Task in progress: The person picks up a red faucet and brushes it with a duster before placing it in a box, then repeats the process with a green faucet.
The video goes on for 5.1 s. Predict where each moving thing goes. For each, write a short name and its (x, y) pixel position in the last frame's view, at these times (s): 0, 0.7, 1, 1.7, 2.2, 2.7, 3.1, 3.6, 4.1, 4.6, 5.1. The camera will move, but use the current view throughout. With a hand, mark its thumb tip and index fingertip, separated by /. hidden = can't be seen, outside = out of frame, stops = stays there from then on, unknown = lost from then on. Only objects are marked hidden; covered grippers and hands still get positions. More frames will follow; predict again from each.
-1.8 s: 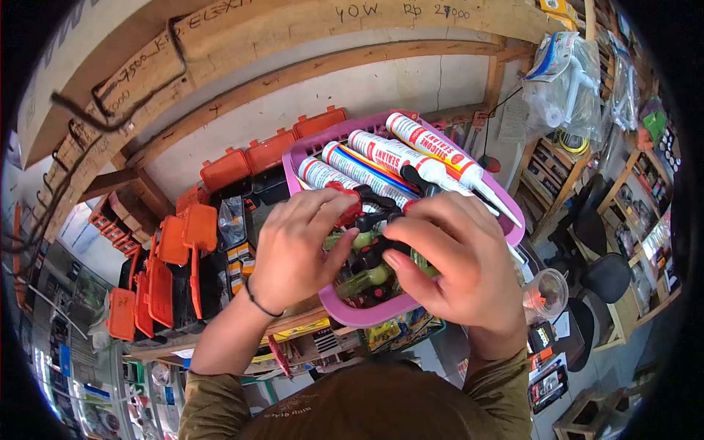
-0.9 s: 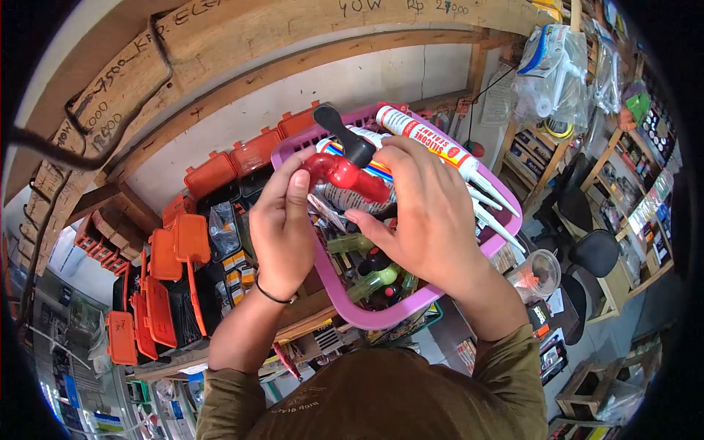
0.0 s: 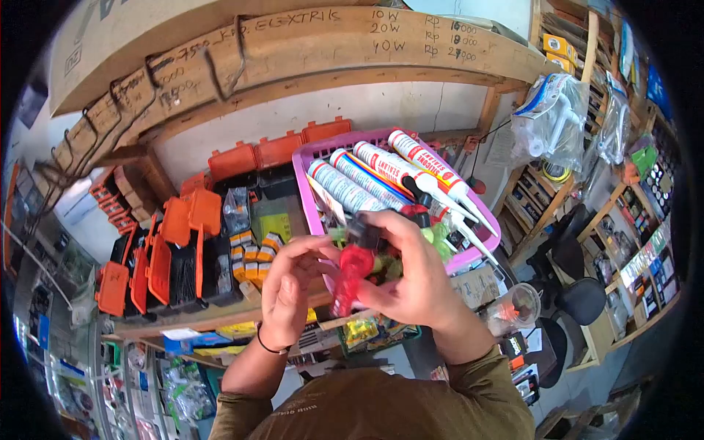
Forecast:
red plastic faucet with black handle: (355, 262) outside outside outside (240, 428) (266, 429) (292, 428) (289, 420) stops
dark feather duster with pink handle: (267, 345) (267, 345) (267, 345) (249, 337) (275, 414) (333, 420) (334, 419) (335, 408) (334, 409) (336, 406) (330, 413)
left hand: (296, 283)/(319, 239) (345, 437)/(372, 425) (323, 437)/(347, 434) outside/(234, 439) (225, 426)/(233, 417) (266, 413)/(286, 398) (263, 412)/(288, 402) (259, 416)/(284, 406) (253, 414)/(279, 405) (251, 417)/(276, 409) (253, 417)/(282, 406)
right hand: (352, 289)/(363, 219) outside/(361, 434) outside/(349, 430) (251, 335)/(262, 339) outside (391, 435)/(401, 435) (391, 437)/(398, 436) outside stops

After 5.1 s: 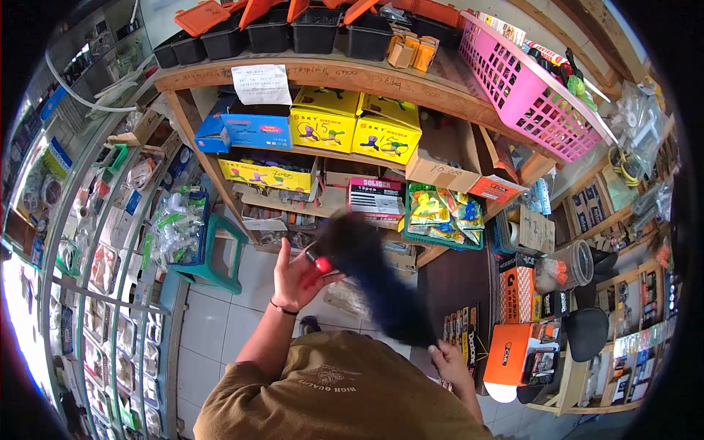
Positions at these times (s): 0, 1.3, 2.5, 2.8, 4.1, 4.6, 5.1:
red plastic faucet with black handle: (321, 264) (321, 261) (324, 263) (325, 267) (321, 266) (314, 278) (325, 268)
dark feather duster with pink handle: (377, 282) (387, 271) (343, 332) (382, 281) (387, 272) (377, 286) (349, 326)
right hand: (427, 349)/(432, 355) (428, 346)/(435, 353) (429, 354)/(437, 357) (435, 350)/(445, 357) (437, 338)/(443, 346) (439, 341)/(447, 350) (432, 351)/(441, 354)

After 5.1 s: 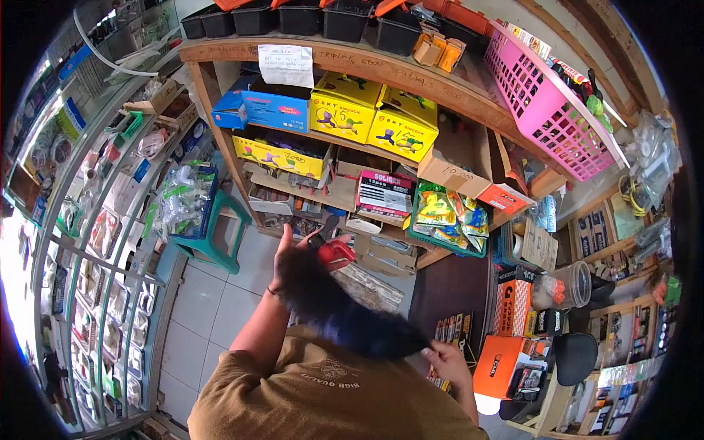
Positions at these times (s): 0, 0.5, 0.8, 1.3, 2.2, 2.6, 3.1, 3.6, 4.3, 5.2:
red plastic faucet with black handle: (328, 252) (337, 250) (338, 249) (327, 254) (326, 252) (345, 246) hidden hidden (334, 247) hidden
dark feather duster with pink handle: (343, 316) (346, 305) (349, 302) (335, 323) (391, 263) (351, 302) (357, 293) (364, 284) (395, 258) (360, 287)
right hand: (423, 351)/(432, 355) (425, 346)/(436, 353) (423, 348)/(433, 355) (418, 356)/(431, 360) (425, 344)/(432, 351) (426, 349)/(437, 353) (428, 343)/(437, 352) (421, 351)/(432, 356) (435, 337)/(444, 346) (425, 346)/(436, 351)

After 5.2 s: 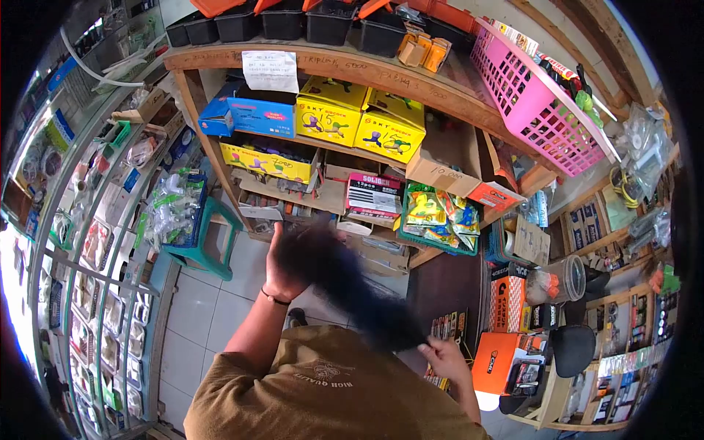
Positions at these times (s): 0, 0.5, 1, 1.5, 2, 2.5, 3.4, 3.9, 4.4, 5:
red plastic faucet with black handle: hidden hidden (315, 259) (315, 262) (318, 264) (315, 265) (347, 257) (325, 266) (325, 263) (346, 256)
dark feather duster with pink handle: (352, 291) (356, 284) (383, 266) (376, 270) (392, 264) (372, 281) (363, 297) (376, 282) (393, 270) (355, 309)
left hand: (271, 222)/(326, 223) (268, 230)/(315, 228) (268, 228)/(322, 226) (271, 234)/(321, 233) (271, 235)/(328, 235) (275, 232)/(320, 231) (286, 233)/(341, 237) (287, 233)/(336, 236) (281, 232)/(331, 233) (289, 227)/(340, 232)
right hand: (419, 348)/(431, 351) (421, 345)/(430, 350) (423, 344)/(431, 348) (426, 344)/(437, 351) (425, 347)/(434, 354) (427, 348)/(434, 354) (428, 353)/(441, 357) stops

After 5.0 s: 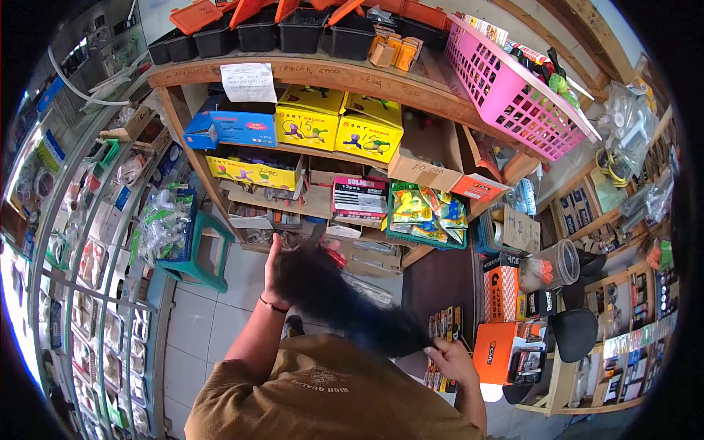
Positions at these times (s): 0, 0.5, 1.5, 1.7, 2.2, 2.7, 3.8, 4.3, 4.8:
red plastic faucet with black handle: (331, 256) (322, 253) (310, 257) (310, 257) (311, 257) (323, 254) (328, 252) (323, 253) (306, 269)
dark feather duster with pink handle: (345, 308) (336, 311) (366, 268) (354, 292) (329, 326) (335, 308) (343, 307) (338, 311) (361, 278)

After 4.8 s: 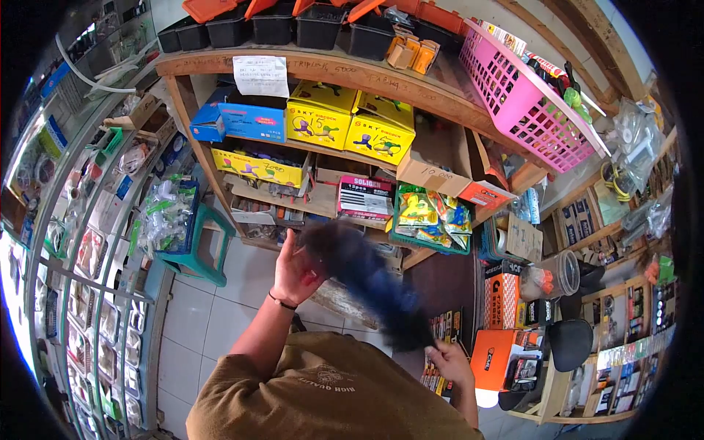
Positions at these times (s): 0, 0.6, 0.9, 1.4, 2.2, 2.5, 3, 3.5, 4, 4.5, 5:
red plastic faucet with black handle: (312, 269) (328, 254) (328, 257) (324, 267) (317, 282) (349, 259) (316, 259) (300, 238) (333, 256) (375, 277) (409, 254)
dark feather duster with pink handle: (366, 280) (343, 311) (340, 322) (355, 298) (370, 291) (354, 307) (373, 275) (356, 264) (382, 267) (413, 291) (395, 308)
left hand: (286, 228)/(331, 229) (279, 232)/(322, 225) (280, 229)/(324, 222) (278, 233)/(332, 227) (294, 232)/(342, 230) (289, 229)/(340, 226) (276, 225)/(323, 226) (264, 204)/(304, 208) (311, 211)/(354, 214) (355, 230)/(396, 231) (374, 234)/(403, 230)
right hand: (425, 349)/(433, 354) (422, 351)/(433, 356) (425, 350)/(437, 355) (426, 350)/(435, 356) (430, 355)/(440, 359) (427, 355)/(437, 359) (416, 349)/(426, 356) (396, 341)/(402, 349) (427, 343)/(433, 350) (463, 344)/(467, 348) (463, 339)/(469, 344)

